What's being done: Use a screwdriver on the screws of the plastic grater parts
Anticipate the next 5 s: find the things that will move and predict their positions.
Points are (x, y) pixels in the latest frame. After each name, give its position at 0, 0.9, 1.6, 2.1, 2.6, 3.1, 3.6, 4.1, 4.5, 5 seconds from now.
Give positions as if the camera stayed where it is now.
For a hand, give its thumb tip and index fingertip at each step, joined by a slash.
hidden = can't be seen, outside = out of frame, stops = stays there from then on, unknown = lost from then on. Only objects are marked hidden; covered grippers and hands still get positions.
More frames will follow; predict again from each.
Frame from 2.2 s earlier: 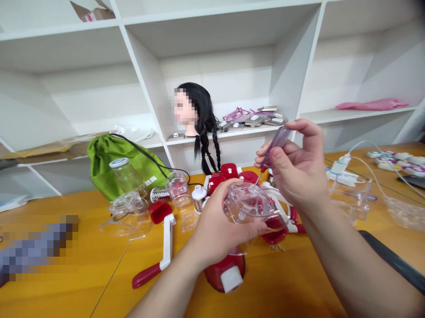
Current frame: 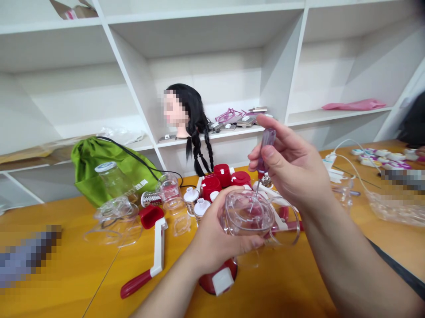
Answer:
purple-handled screwdriver: (264, 157) (266, 161) (266, 162) (260, 161) (268, 160) (262, 166) (264, 164) (261, 162) (261, 159) (263, 166)
clear plastic grater body: (258, 223) (263, 235) (259, 234) (259, 235) (257, 234) stops
left hand: (267, 246)/(247, 191) (267, 266)/(255, 197) (262, 263)/(252, 197) (257, 263)/(251, 197) (254, 260)/(249, 196) (255, 264)/(251, 198) (256, 266)/(250, 199) (252, 263)/(250, 198) (247, 253)/(236, 188) (251, 256)/(240, 210)
right hand: (261, 149)/(259, 119) (257, 148)/(262, 125) (262, 147)/(265, 127) (264, 143)/(260, 125) (273, 143)/(265, 122) (258, 151)/(262, 133) (267, 148)/(267, 133) (267, 143)/(261, 128) (264, 143)/(261, 121) (256, 149)/(260, 129)

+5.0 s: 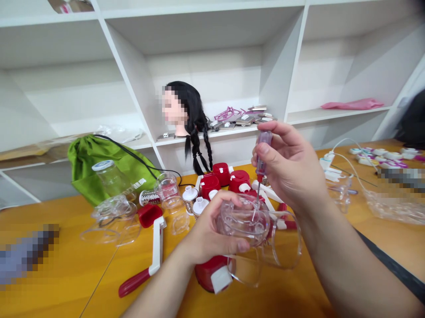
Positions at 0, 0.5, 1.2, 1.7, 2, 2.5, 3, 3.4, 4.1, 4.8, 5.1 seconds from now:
left hand: (250, 254)/(238, 209) (250, 256)/(239, 210) (253, 259)/(241, 211) (255, 263)/(244, 213) (254, 259)/(242, 211) (252, 259)/(241, 212) (252, 257)/(241, 211) (251, 258)/(241, 211) (250, 259)/(240, 212) stops
right hand: (254, 147)/(259, 127) (264, 146)/(265, 131) (253, 147)/(260, 131) (262, 142)/(267, 134) (264, 134)/(268, 134) (259, 140)/(258, 127) (253, 147)/(259, 131) (264, 138)/(256, 128) (257, 144)/(260, 131) (253, 150)/(259, 126) (266, 138)/(259, 123)

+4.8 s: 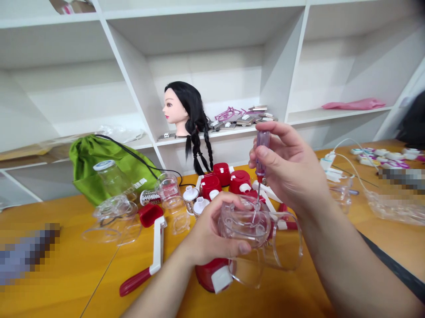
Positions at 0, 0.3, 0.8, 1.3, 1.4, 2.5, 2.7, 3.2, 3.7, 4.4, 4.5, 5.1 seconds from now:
right hand: (254, 150)/(259, 126) (267, 138)/(260, 123) (260, 142)/(265, 121) (268, 140)/(262, 126) (271, 138)/(264, 129) (266, 140)/(261, 125) (266, 141)/(259, 125) (265, 145)/(263, 128) (264, 142)/(260, 125) (261, 141)/(259, 125) (261, 141)/(260, 123) (263, 149)/(257, 124)

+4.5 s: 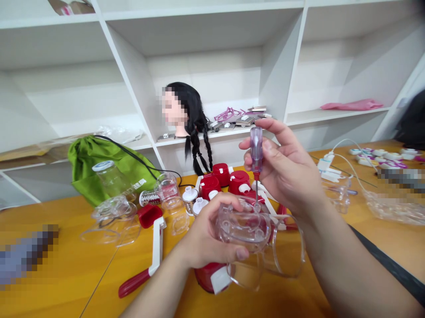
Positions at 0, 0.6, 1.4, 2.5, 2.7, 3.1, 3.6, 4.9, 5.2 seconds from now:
purple-handled screwdriver: (256, 160) (259, 161) (261, 162) (264, 158) (262, 159) (261, 159) (267, 162) stops
right hand: (260, 142)/(259, 124) (261, 150)/(256, 125) (264, 144)/(258, 128) (269, 133)/(257, 122) (267, 136)/(256, 124) (265, 139)/(254, 127) (276, 133)/(258, 128) (280, 135)/(260, 133) (272, 142)/(260, 130)

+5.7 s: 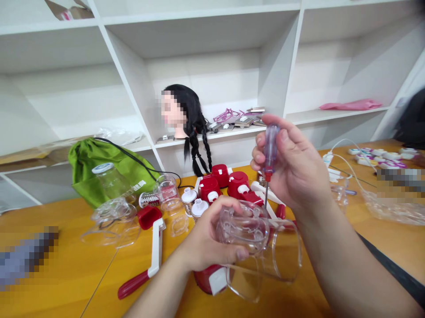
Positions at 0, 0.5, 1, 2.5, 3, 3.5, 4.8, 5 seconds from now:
purple-handled screwdriver: (270, 158) (333, 243) outside (369, 296) hidden hidden hidden (233, 201)
clear plastic grater body: (254, 244) (261, 251) (296, 292) (296, 271) (218, 206) (211, 192) (199, 197) (199, 197)
left hand: (251, 265)/(242, 217) (257, 236)/(238, 222) (280, 263)/(261, 259) (278, 287)/(272, 242) (237, 240)/(218, 211) (200, 202)/(215, 195) (182, 201)/(205, 197) (181, 202)/(203, 198)
right hand: (276, 130)/(265, 120) (307, 248)/(298, 214) outside/(328, 299) (345, 283)/(327, 262) (293, 278)/(290, 279) (265, 251)/(269, 252) (210, 221)/(205, 190) (221, 202)/(214, 189)

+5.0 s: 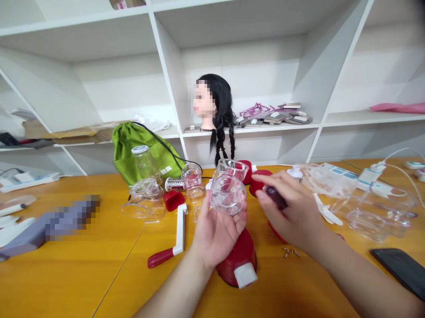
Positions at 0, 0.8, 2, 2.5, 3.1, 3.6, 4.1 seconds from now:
purple-handled screwdriver: (274, 195) (277, 223) (266, 196) (264, 198) stops
clear plastic grater body: (229, 186) (225, 186) (206, 184) stops
left hand: (212, 189)/(234, 188) (210, 191)/(231, 188) (215, 194)/(211, 182) (223, 199)/(211, 183) (220, 197)/(212, 183) stops
right hand: (259, 194)/(251, 180) (275, 233)/(270, 219) (254, 194)/(255, 199) (256, 197)/(261, 205) (254, 197)/(260, 204) (256, 199)/(254, 196) (257, 196)/(262, 206)

